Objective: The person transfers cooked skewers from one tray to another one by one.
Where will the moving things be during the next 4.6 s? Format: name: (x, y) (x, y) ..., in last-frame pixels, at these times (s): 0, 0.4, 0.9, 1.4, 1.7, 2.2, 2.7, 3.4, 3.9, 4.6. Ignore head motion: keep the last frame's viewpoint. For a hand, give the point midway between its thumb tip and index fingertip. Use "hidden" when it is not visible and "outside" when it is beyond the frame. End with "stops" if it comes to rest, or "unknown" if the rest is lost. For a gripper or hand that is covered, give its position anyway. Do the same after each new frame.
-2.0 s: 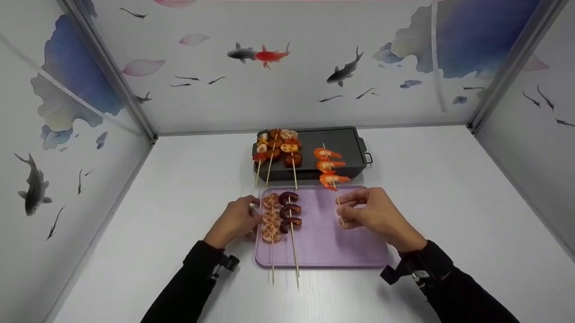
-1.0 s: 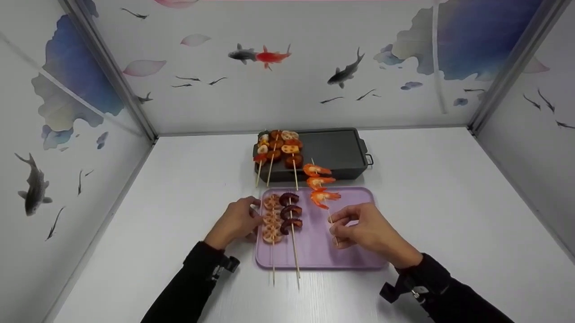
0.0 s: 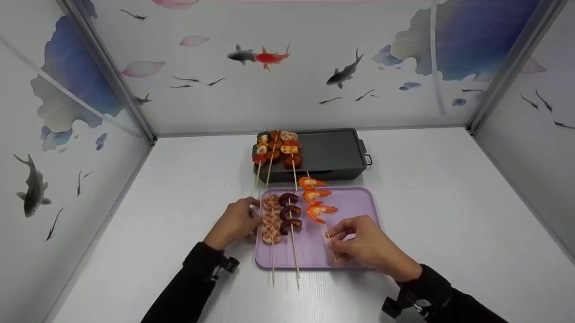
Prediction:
orange shrimp skewer: (314, 196) (311, 202) (308, 208) (305, 211) stops
right hand: (333, 242) (332, 248) (327, 252) (322, 255) (318, 257) (316, 257) (320, 253) (333, 235) (349, 219) (365, 208)

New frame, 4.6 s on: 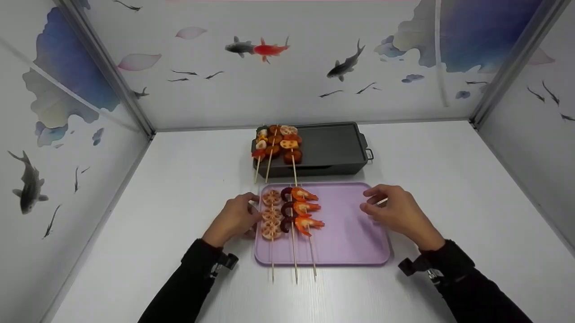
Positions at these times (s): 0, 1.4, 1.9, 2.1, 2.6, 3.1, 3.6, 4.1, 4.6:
left hand: (265, 208) (266, 208) (264, 205) (259, 195) (259, 174) (264, 165) (265, 168) stops
right hand: (366, 203) (379, 210) stops

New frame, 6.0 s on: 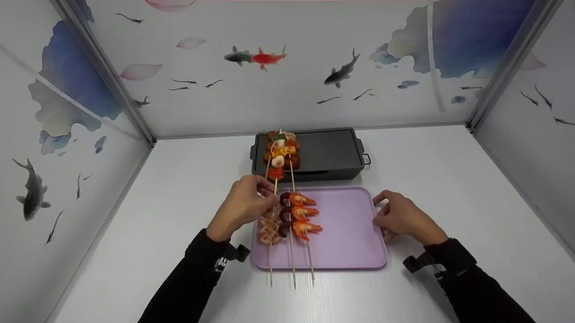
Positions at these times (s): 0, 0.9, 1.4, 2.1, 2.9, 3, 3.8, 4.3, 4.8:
colorful mixed vegetable skewer: (279, 156) (315, 180) (333, 195) (351, 209) (361, 209) (364, 210) stops
left hand: (280, 196) (312, 226) (329, 241) (354, 253) (375, 257) (377, 258) (378, 259) (374, 247) (368, 231)

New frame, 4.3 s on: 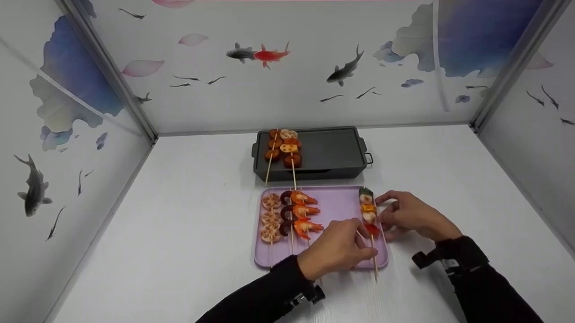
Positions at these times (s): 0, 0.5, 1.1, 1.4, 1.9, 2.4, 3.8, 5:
left hand: (375, 247) (369, 231) (347, 204) (337, 195) (317, 178) (297, 168) (273, 174) (271, 173)

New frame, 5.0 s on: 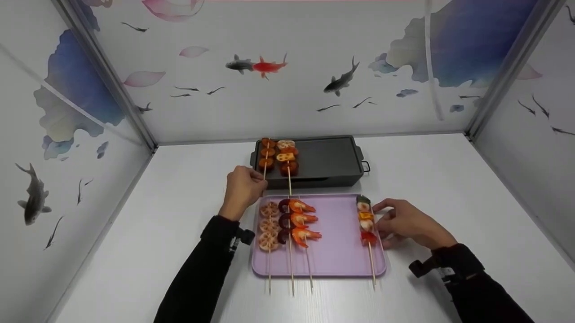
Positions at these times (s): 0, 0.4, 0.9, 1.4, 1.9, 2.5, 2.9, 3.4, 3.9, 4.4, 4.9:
skewer of three round brown slices: (267, 153) (265, 150) (267, 147) (270, 146) (278, 149) (287, 151) (298, 158) (306, 165) (313, 172) (321, 182) (330, 193)
left hand: (269, 182) (268, 180) (272, 181) (275, 182) (281, 186) (290, 192) (298, 200) (307, 211) (314, 220) (322, 231) (330, 242)

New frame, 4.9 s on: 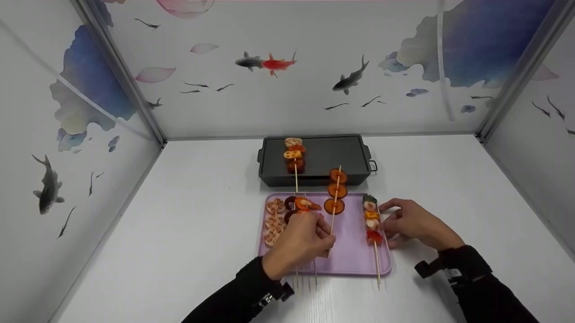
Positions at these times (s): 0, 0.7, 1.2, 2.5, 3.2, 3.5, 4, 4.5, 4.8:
skewer of three round brown slices: (337, 191) (347, 203) (351, 208) (357, 217) stops
left hand: (336, 239) (343, 249) (349, 254) (367, 269) (368, 270) (368, 267) (364, 250) (361, 232) (355, 216)

